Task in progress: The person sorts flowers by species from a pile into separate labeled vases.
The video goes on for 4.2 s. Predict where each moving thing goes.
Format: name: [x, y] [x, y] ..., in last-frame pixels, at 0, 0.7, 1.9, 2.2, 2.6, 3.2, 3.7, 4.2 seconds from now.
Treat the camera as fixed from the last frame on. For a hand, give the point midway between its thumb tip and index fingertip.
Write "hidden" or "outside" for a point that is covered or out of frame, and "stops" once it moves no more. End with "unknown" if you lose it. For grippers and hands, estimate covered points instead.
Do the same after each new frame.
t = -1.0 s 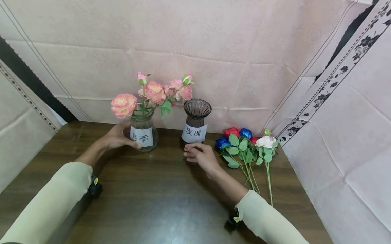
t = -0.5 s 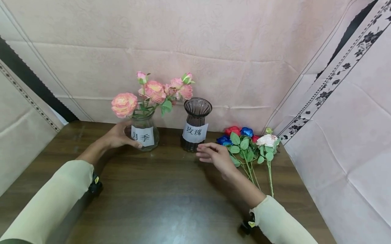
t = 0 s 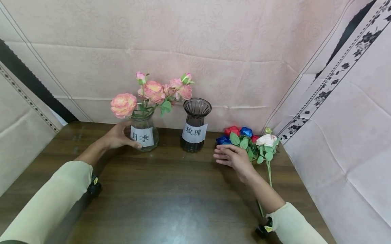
right hand: [218, 147] [240, 149] [275, 161] [276, 166] [268, 171] [261, 169] [255, 161] [253, 154]

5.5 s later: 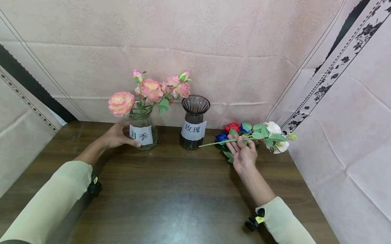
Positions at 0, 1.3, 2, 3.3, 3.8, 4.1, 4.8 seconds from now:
white flower sprig with bud: [261, 136] [254, 124] [241, 112] [205, 101] [194, 95] [188, 91] [160, 96]
right hand: [240, 137] [228, 123] [215, 112] [177, 101] [165, 99] [160, 98] [150, 112]

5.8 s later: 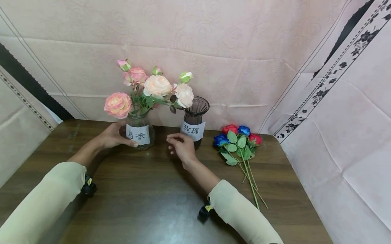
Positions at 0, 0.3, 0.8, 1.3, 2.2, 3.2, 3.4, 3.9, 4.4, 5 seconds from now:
clear labeled glass vase with pink flowers: [139, 131] [134, 130] [127, 129] stops
left hand: [136, 133] [130, 133] [123, 133] [117, 132] [123, 157] [165, 143] [168, 140] [179, 132] [190, 128] [189, 129]
right hand: [165, 138] [165, 142] [178, 145] [204, 143] [239, 144] [249, 155] [249, 158] [244, 160] [241, 164] [242, 159]

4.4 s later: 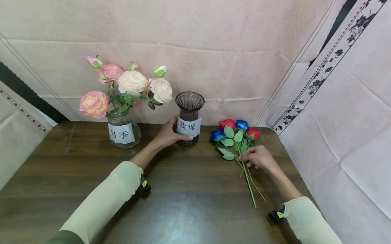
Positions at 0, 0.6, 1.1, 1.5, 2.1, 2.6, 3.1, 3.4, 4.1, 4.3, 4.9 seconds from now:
red rose with long green stem: [234, 138] [235, 137] [236, 137] [235, 138] [243, 136] [256, 133] [264, 130] [270, 126] [274, 114] [273, 108] [271, 98]
right hand: [239, 159] [240, 154] [241, 160] [241, 165] [239, 161] [239, 149] [242, 139] [245, 130] [247, 112] [247, 107] [243, 96]

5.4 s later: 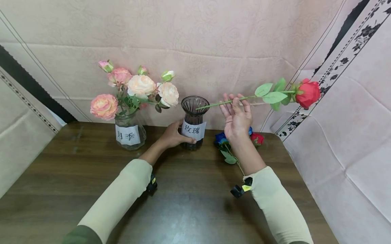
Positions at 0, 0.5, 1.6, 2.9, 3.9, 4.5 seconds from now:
red rose with long green stem: [272, 95] [257, 91] [223, 88] stops
right hand: [237, 95] [221, 95] [211, 117] [240, 141] [241, 167] [234, 171]

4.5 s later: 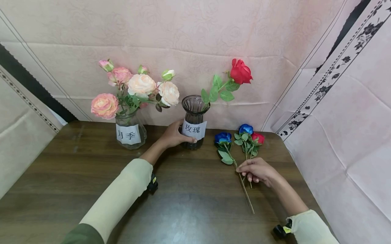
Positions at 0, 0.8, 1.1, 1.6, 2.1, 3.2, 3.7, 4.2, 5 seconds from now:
blue rose with long stem: [229, 153] [226, 152] [226, 151] [239, 145] [252, 133] [271, 111] [268, 101] [255, 92] [231, 94]
right hand: [235, 170] [228, 171] [226, 170] [229, 156] [237, 140] [250, 112] [242, 101] [225, 99] [205, 105]

